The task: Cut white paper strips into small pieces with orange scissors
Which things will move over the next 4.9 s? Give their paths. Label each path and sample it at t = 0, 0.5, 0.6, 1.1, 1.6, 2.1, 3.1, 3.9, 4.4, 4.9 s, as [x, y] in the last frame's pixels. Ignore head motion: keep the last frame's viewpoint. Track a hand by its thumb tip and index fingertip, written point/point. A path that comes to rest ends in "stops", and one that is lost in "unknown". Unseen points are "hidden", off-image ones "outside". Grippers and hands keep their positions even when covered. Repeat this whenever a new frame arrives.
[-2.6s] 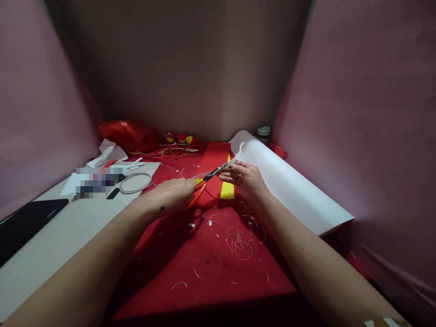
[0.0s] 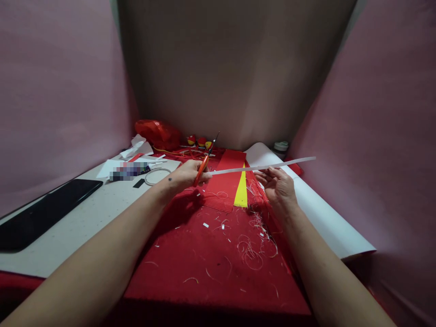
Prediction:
orange-handled scissors: [206, 157] [215, 162] [217, 162] [219, 171] [222, 185] [224, 186] [213, 164] [209, 159] [187, 151] [187, 163]
long white paper strip: [260, 168] [258, 174] [258, 175] [253, 178] [256, 176] [257, 177] [254, 177] [252, 173] [254, 172] [256, 173]
left hand: [213, 178]/[208, 179] [223, 181]/[219, 185] [225, 183]/[221, 187] [217, 183]/[211, 183] [217, 195]/[210, 193] [220, 197]/[212, 193] [220, 180]/[215, 179] [218, 181]/[213, 174] [201, 169]/[196, 163] [201, 166]/[201, 165]
right hand: [268, 170]/[272, 169] [245, 176]/[243, 174] [242, 178]/[241, 179] [240, 181]/[239, 183] [243, 179]/[243, 181] [241, 182]/[240, 182] [243, 181]/[242, 182] [258, 172]/[257, 171] [262, 173]/[264, 170] [256, 172]/[257, 171]

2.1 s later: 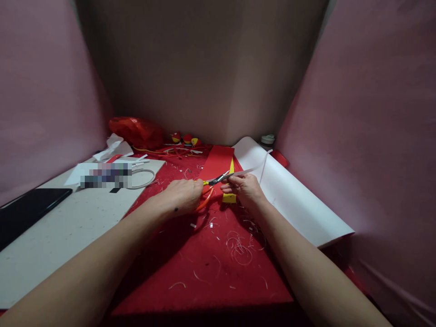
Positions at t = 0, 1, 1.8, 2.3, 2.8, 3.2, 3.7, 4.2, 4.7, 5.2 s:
orange-handled scissors: [211, 183] [198, 161] [193, 156] [168, 149] [169, 163] [189, 165] [174, 161] [158, 151] [153, 150] [157, 151]
long white paper strip: [244, 173] [240, 172] [239, 169] [241, 167] [243, 168] [246, 171] [232, 177] [220, 170] stops
left hand: [207, 196]/[199, 192] [206, 178]/[201, 177] [203, 179]/[198, 172] [186, 168]/[180, 162] [186, 165]/[185, 163] [204, 172]/[203, 172] [193, 165]/[188, 164] [183, 156]/[172, 154] [179, 155]/[169, 153] [183, 156]/[172, 154]
right hand: [228, 179]/[226, 178] [229, 177]/[229, 178] [245, 167]/[244, 166] [250, 167]/[251, 165] [242, 168]/[244, 166] [234, 171]/[232, 168] [225, 178]/[223, 168] [232, 178]/[229, 169] [231, 179]/[228, 168] [231, 175]/[228, 170]

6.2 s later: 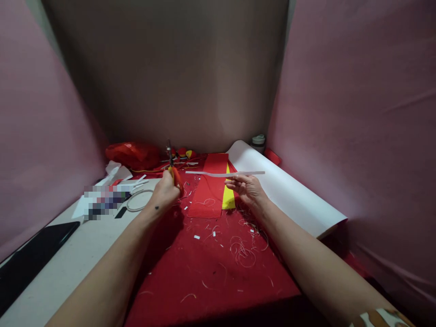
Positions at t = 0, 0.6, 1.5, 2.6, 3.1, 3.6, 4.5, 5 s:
orange-handled scissors: [181, 181] [207, 187] [209, 188] [206, 189] stops
long white paper strip: [225, 174] [235, 174] stops
right hand: [234, 177]/[235, 177] [230, 177]/[229, 178] [228, 182]/[225, 182] [227, 181]/[225, 183] [225, 184]/[222, 184] [225, 184]/[223, 184] [227, 181]/[229, 181] [227, 181]/[231, 181]

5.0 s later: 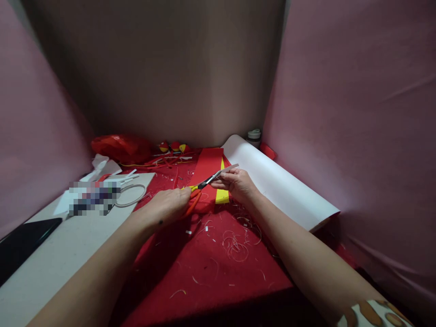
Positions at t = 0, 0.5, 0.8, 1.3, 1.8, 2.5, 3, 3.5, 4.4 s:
orange-handled scissors: [200, 186] [201, 186] [201, 187] [201, 186] [201, 186] [201, 188] [202, 188] [203, 188] [168, 179]
long white paper strip: [227, 169] [227, 170] [226, 169] [226, 169] [225, 169] [223, 171] [224, 171] [223, 172] [202, 180]
left hand: [190, 202]/[188, 200] [192, 201]/[189, 200] [192, 200]/[190, 200] [194, 203]/[189, 202] [192, 201]/[190, 202] [193, 202]/[191, 205] [193, 203]/[192, 205] [195, 205]/[193, 206] [188, 174]/[185, 177]
right hand: [220, 175]/[224, 174] [218, 178]/[221, 177] [218, 177]/[221, 177] [221, 173]/[223, 174] [219, 174]/[223, 175] [217, 177]/[219, 177] [216, 178]/[217, 179] [215, 179]/[216, 179] [210, 182]/[207, 184]

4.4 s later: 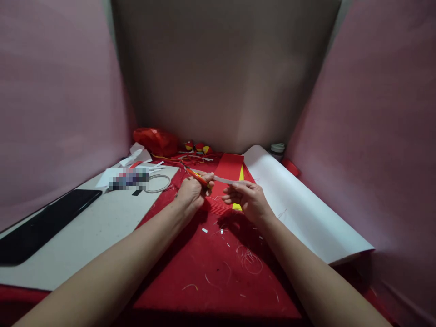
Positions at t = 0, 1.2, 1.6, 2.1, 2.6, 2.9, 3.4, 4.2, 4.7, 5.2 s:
orange-handled scissors: [196, 175] [224, 176] [217, 176] [218, 180] [229, 190] [230, 196] stops
long white paper strip: [227, 182] [248, 173] [244, 167] [242, 190] [251, 183] [255, 180] stops
left hand: [214, 174]/[210, 176] [229, 202]/[226, 193] [227, 203]/[223, 195] [229, 203]/[227, 196] [232, 210]/[223, 209] [225, 211]/[218, 212] [224, 211]/[218, 210] [223, 212]/[218, 210] [222, 213]/[218, 211] [220, 212]/[217, 214]
right hand: [235, 185]/[231, 186] [251, 163]/[251, 159] [246, 163]/[247, 163] [229, 203]/[231, 199] [241, 192]/[246, 183] [248, 186]/[253, 178] stops

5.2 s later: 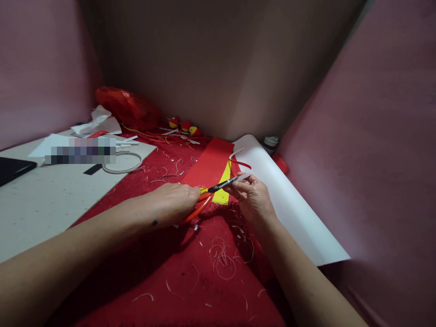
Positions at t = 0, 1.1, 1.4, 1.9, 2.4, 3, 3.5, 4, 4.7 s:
left hand: [196, 207]/[193, 209] [204, 214]/[198, 208] [203, 213]/[198, 206] [201, 213]/[197, 206] [201, 218]/[196, 206] stops
right hand: [234, 183]/[242, 175] [227, 189]/[235, 178] [228, 188]/[235, 177] [238, 178]/[243, 172] [235, 182]/[240, 173] [232, 184]/[236, 175] [242, 175]/[245, 170] [237, 181]/[242, 172] [244, 174]/[248, 170]

